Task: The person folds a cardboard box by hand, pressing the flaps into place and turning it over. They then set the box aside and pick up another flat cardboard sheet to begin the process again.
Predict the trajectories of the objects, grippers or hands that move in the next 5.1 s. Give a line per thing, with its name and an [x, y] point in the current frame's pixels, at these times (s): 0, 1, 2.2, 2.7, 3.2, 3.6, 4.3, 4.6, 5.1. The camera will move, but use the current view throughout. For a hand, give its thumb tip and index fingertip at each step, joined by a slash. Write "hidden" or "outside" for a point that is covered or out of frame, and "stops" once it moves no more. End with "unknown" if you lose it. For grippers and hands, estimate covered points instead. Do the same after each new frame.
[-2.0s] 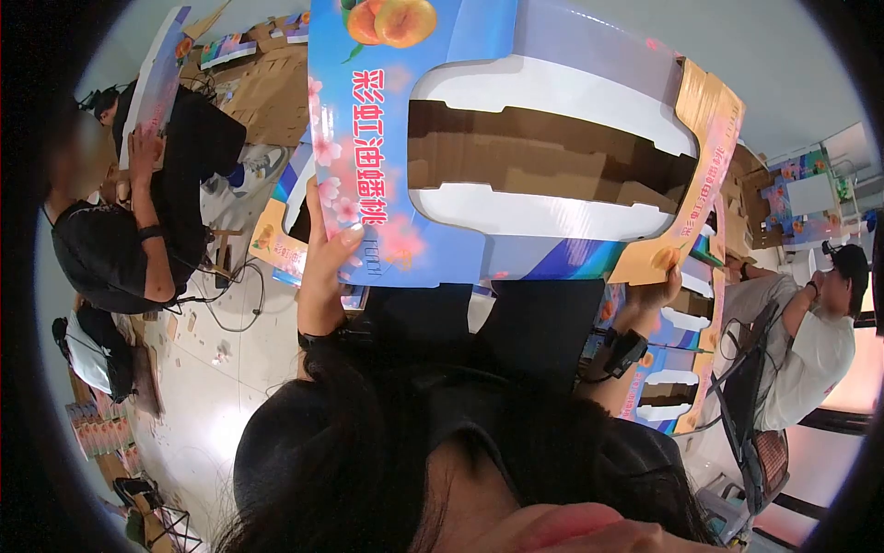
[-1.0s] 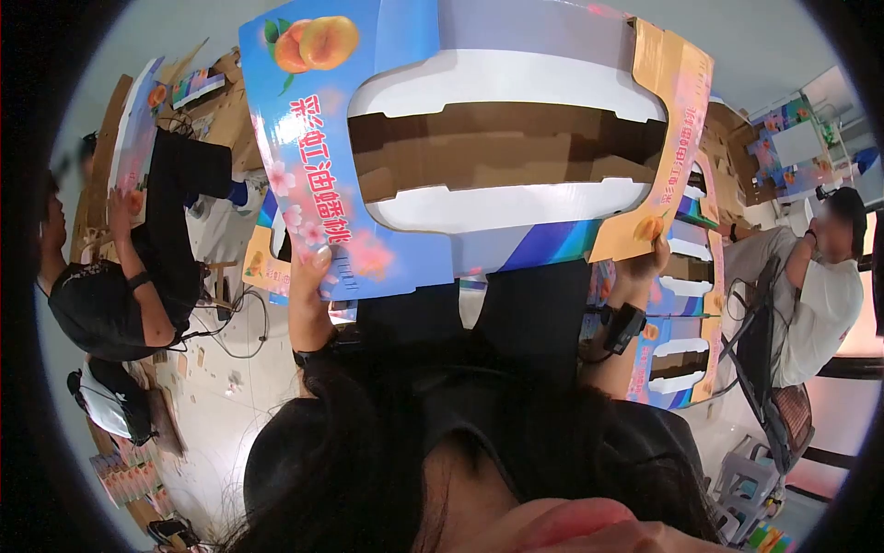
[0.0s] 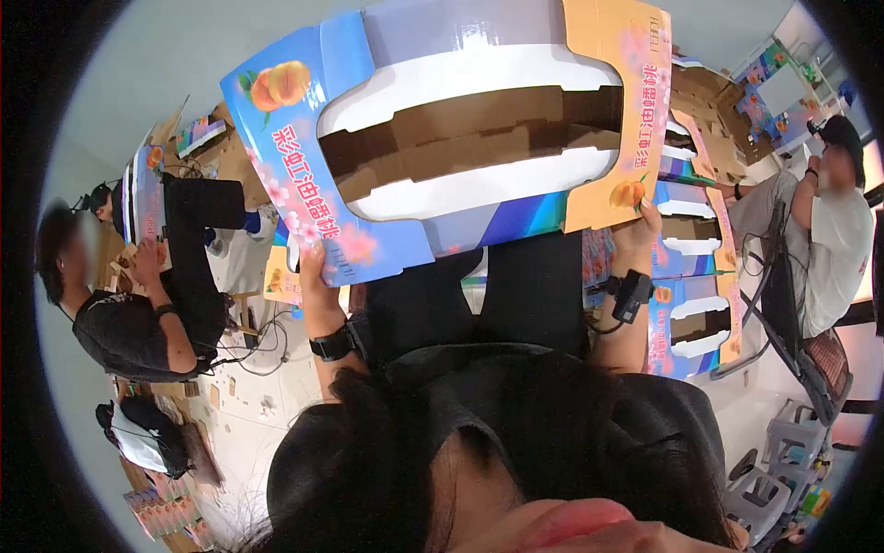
blue and orange peach carton: [467, 138] [497, 169] [444, 233] [448, 237] [457, 204] [456, 205] [461, 192] [505, 141] [516, 125]
left hand: [306, 243]/[327, 221] [381, 294]/[293, 210] [335, 346]/[397, 322] [344, 353]/[407, 328] [346, 375]/[420, 345] [342, 388]/[330, 369] [340, 262]/[340, 229] [427, 221]/[372, 174] [500, 282]/[467, 188]
right hand: [645, 201]/[630, 166] [459, 246]/[493, 207] [449, 268]/[443, 256] [445, 255]/[452, 253] [446, 238]/[451, 233] [444, 234]/[455, 237] [465, 234]/[483, 221] [520, 187]/[536, 169] [522, 205]/[543, 195]

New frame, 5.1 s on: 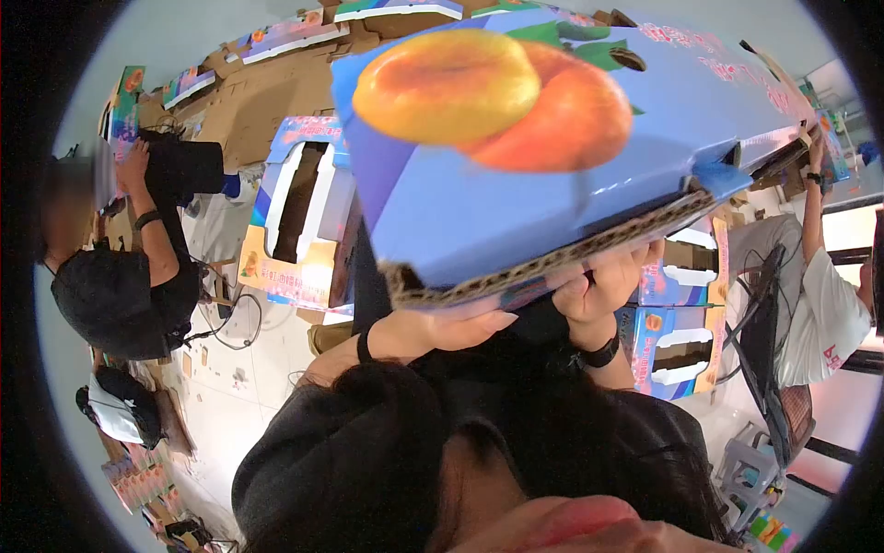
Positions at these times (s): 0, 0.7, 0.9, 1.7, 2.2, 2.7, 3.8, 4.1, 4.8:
blue and orange peach carton: [566, 166] [684, 100] [691, 122] [667, 160] [664, 155] [667, 154] [676, 155] stops
blue and orange peach carton: [300, 207] [300, 207] [300, 207] [300, 207] [300, 207] [300, 207] [300, 207] [302, 192] [277, 126]
left hand: [507, 335]/[484, 220] [514, 314]/[523, 228] [515, 311]/[531, 235] [504, 304]/[515, 244] [506, 303]/[514, 245] [504, 300]/[509, 245] [321, 235]/[297, 212] [340, 247]/[304, 198] [326, 213]/[270, 159]
right hand: [552, 265]/[574, 247] [687, 119]/[681, 119] [670, 112]/[670, 119] [658, 152]/[663, 161] [621, 133]/[652, 145] [619, 137]/[649, 145] [593, 206]/[587, 200] [529, 228]/[534, 207] [532, 240]/[538, 228]

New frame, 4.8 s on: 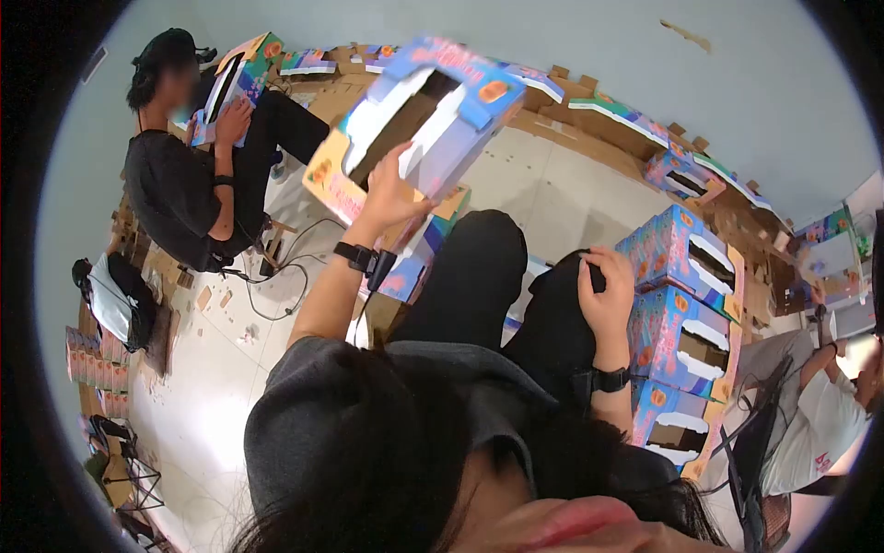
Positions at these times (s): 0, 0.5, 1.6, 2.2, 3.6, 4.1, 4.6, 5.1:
blue and orange peach carton: [412, 127] [535, 217] [553, 276] [541, 321] [561, 321] [556, 312] [557, 309] [570, 302]
left hand: [432, 204]/[408, 144] [473, 338]/[512, 271] [545, 405]/[575, 348] [496, 402]/[556, 412] [454, 342]/[520, 291] [432, 324]/[506, 264] [437, 323]/[504, 260] [427, 275]/[500, 252]
right hand: [582, 267]/[589, 259] [628, 374]/[641, 367] [567, 366]/[593, 343] [642, 402]/[700, 375] [645, 405]/[700, 403] [636, 399]/[684, 402] [638, 414]/[685, 408] [630, 403]/[715, 384]

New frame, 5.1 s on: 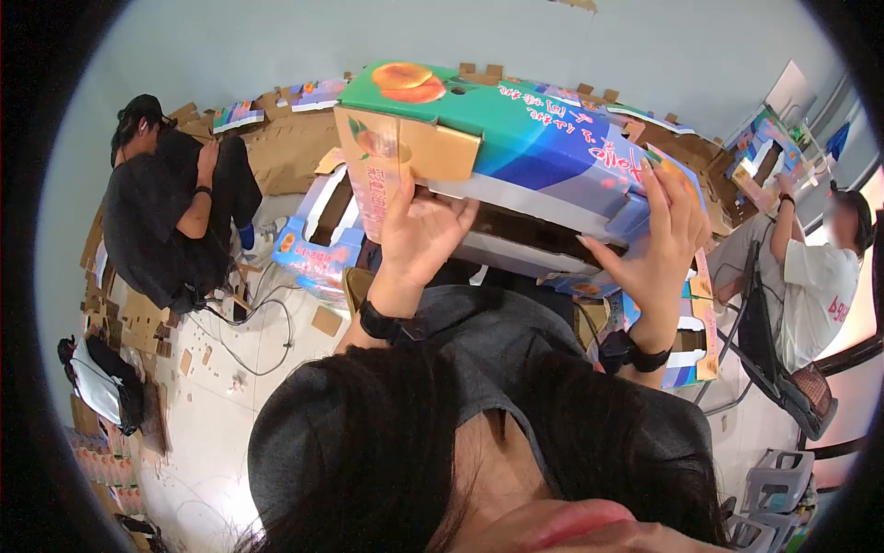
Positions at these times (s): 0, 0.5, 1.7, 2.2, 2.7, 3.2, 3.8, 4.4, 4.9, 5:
blue and orange peach carton: [514, 187] [525, 196] [551, 178] [516, 184] [509, 177] [506, 183] [501, 183] [509, 187] [546, 174] [557, 171]
left hand: [394, 175]/[446, 159] [474, 263]/[536, 259] [485, 227]/[471, 205] [462, 198]/[425, 186] [453, 208]/[447, 196] [449, 214]/[447, 203] [452, 214]/[425, 195] [462, 211]/[435, 191] [487, 272]/[493, 224] [487, 284]/[498, 232]
right hand: [596, 237]/[646, 169] [628, 243]/[683, 172] [620, 229]/[682, 175] [582, 240]/[618, 186] [581, 242]/[609, 198] [570, 245]/[607, 202] [584, 243]/[597, 203] [582, 243]/[612, 203] [617, 227]/[688, 185] [623, 223]/[696, 186]

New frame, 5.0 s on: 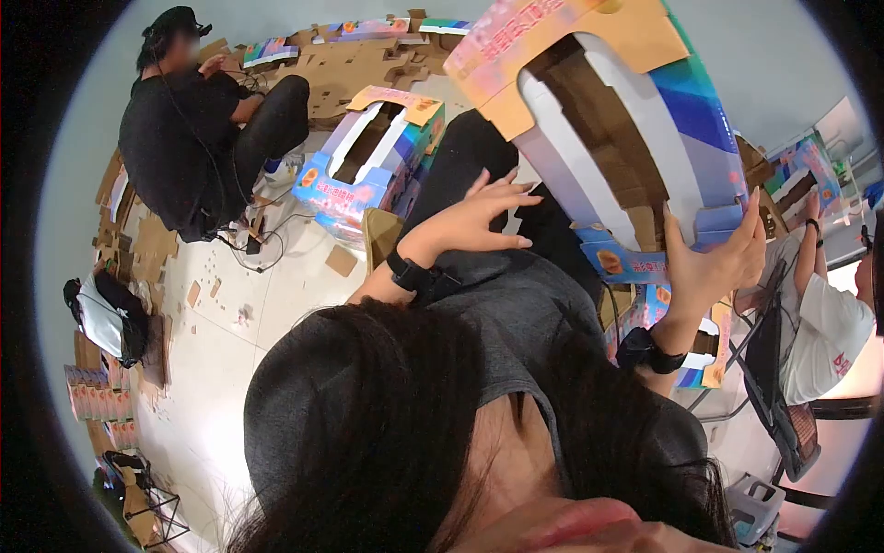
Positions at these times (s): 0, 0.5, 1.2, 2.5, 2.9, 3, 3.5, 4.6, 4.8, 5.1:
blue and orange peach carton: [615, 138] [648, 137] [638, 133] [651, 142] [653, 143] [652, 141] [656, 141] [654, 140] [655, 135] [708, 129]
left hand: [518, 245]/[537, 192] [396, 149]/[380, 111] [483, 207]/[463, 135] [484, 206]/[481, 161] [453, 147]/[479, 110] [471, 162]/[477, 120] [416, 146]/[436, 115] [402, 172]/[397, 149] [394, 161]/[388, 167] [421, 168]/[424, 158]
right hand: [673, 209]/[756, 190] [690, 211]/[765, 206] [688, 208]/[764, 196] [692, 209]/[765, 204] [692, 209]/[765, 203] [692, 210]/[765, 204] [691, 208]/[765, 204] [695, 223]/[763, 202] [703, 229]/[768, 208] [721, 222]/[790, 238]

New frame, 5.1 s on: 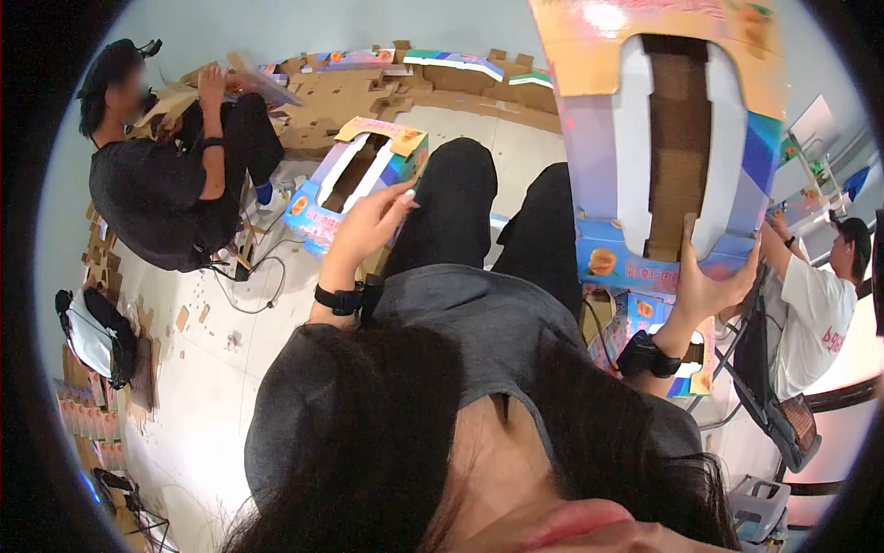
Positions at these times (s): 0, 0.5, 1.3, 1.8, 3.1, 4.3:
blue and orange peach carton: [670, 145] [623, 141] [627, 161] [688, 197] [785, 184] [785, 184]
left hand: [409, 196]/[411, 187] [504, 273]/[481, 183] [484, 273]/[479, 198] [473, 243]/[470, 192] [325, 228]/[310, 218] [369, 232]/[339, 193]
right hand: [691, 230]/[758, 236] [600, 210]/[655, 214] [556, 266]/[594, 255] [660, 211]/[678, 226] [502, 253]/[515, 259] [505, 253]/[518, 258]

